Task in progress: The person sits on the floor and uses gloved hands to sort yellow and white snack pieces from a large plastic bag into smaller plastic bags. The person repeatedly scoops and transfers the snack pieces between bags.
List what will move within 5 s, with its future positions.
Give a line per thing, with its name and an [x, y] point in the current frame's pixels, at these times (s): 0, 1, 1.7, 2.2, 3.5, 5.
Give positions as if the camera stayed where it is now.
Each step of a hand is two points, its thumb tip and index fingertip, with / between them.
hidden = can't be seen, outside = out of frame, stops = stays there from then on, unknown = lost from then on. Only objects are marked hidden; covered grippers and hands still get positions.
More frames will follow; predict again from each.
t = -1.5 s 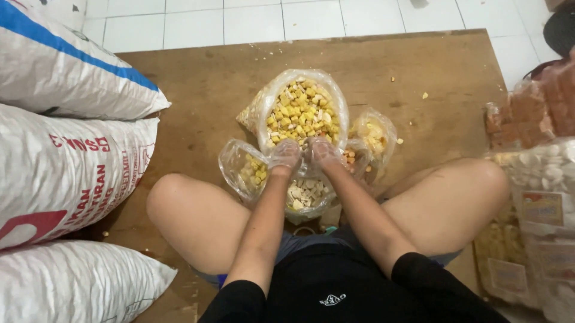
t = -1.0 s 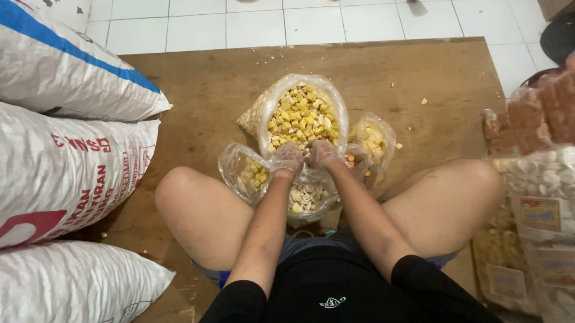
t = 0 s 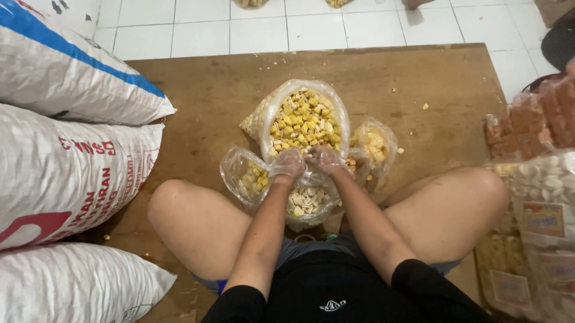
handful of yellow and white snack pieces: hidden hidden [293, 138] [297, 135] [278, 130] hidden
left hand: [304, 162]/[298, 163] [282, 150]/[283, 153] [292, 128]/[294, 128] [302, 137]/[303, 130] [291, 138]/[287, 136] [307, 168]/[300, 168]
right hand: [303, 162]/[305, 157] [311, 135]/[312, 136] [318, 123]/[318, 126] [322, 122]/[317, 120] [301, 187]/[303, 187] [307, 171]/[312, 163]

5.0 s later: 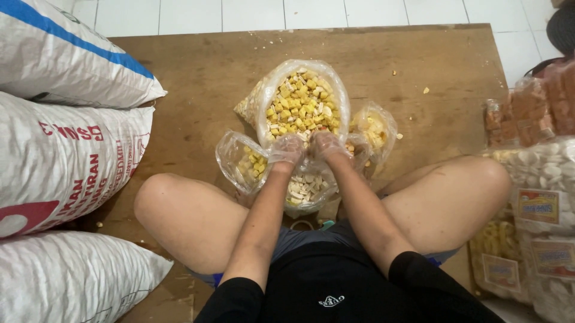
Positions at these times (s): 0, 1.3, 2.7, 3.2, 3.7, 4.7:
left hand: [305, 153]/[298, 153] [279, 108]/[277, 110] [265, 101]/[263, 103] [278, 105]/[276, 106] [284, 110]/[283, 111] [297, 171]/[288, 165]
right hand: [306, 156]/[310, 148] [309, 120]/[306, 111] [294, 117]/[295, 109] [318, 121]/[315, 115] [314, 137]/[309, 145] [359, 107]/[361, 107]

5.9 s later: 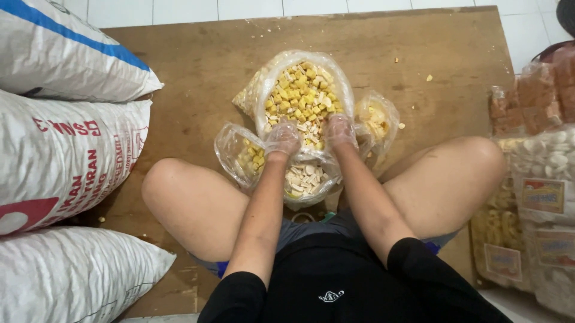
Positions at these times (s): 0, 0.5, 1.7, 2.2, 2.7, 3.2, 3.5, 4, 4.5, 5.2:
left hand: [296, 138]/[292, 133] [295, 138]/[294, 138] [306, 147]/[295, 129] [309, 150]/[296, 130] [310, 151]/[296, 129] [311, 150]/[296, 130] [303, 146]/[296, 136] [300, 141]/[291, 136] [295, 139]/[289, 132] [303, 132]/[300, 133]
right hand: [326, 129]/[328, 130] [314, 119]/[317, 120] [312, 134]/[309, 130] [318, 131]/[312, 125] [317, 133]/[311, 130] [310, 131]/[310, 130] [320, 123]/[321, 125] [358, 132]/[360, 132] [310, 130]/[310, 121] [309, 118]/[312, 115]

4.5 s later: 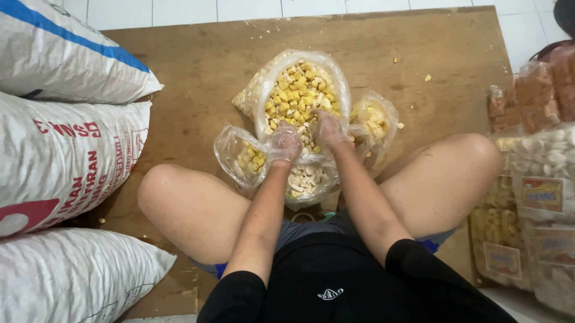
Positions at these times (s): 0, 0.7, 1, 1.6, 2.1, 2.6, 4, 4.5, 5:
left hand: [294, 138]/[287, 130] [301, 131]/[298, 132] [303, 102]/[296, 97] [304, 144]/[302, 143] [274, 118]/[270, 122] [290, 122]/[287, 126] [294, 124]/[297, 123] [297, 92]/[295, 78] [304, 106]/[300, 100]
right hand: [308, 128]/[308, 119] [308, 116]/[310, 113] [313, 91]/[310, 89] [321, 93]/[321, 79] [293, 133]/[287, 121] [284, 128]/[284, 115] [306, 106]/[305, 108] [313, 87]/[316, 83] [321, 82]/[325, 79]

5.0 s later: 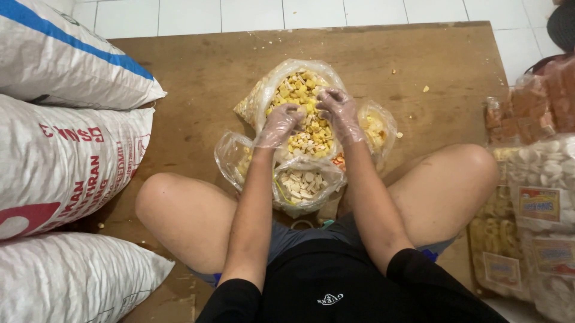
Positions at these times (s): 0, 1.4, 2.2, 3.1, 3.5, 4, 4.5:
left hand: [303, 115]/[300, 109] [264, 142]/[263, 137] [287, 148]/[284, 148] [295, 127]/[302, 126] [296, 151]/[293, 157] [281, 137]/[284, 138] [295, 134]/[294, 130]
right hand: [320, 93]/[324, 90] [319, 142]/[317, 142] [309, 148]/[309, 147] [319, 104]/[322, 93] [311, 118]/[311, 111] [298, 160]/[295, 157] [309, 128]/[318, 117]

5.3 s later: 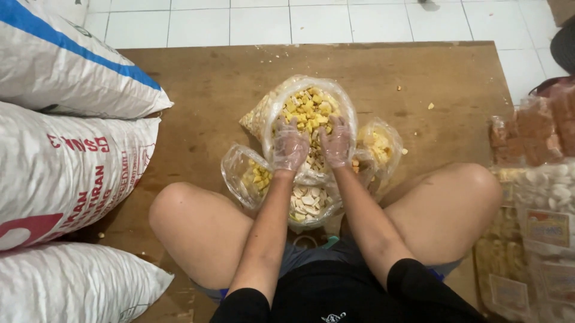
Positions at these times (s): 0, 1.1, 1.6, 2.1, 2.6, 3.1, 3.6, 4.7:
large clear plastic bag of mixed snack pieces: [305, 119] [302, 116] [303, 114] [305, 117] [304, 127] [305, 131] [306, 130] [306, 125]
left hand: [307, 134]/[294, 126] [302, 112]/[290, 114] [298, 101]/[289, 107] [299, 88]/[285, 95] [299, 101]/[294, 112] [297, 124]/[296, 119] [298, 133]/[298, 126] [306, 127]/[299, 128]
right hand: [319, 129]/[328, 117] [307, 96]/[313, 92] [307, 93]/[317, 84] [308, 95]/[318, 102] [303, 89]/[311, 99] [301, 100]/[305, 105] [300, 118]/[303, 117] [311, 120]/[313, 112]

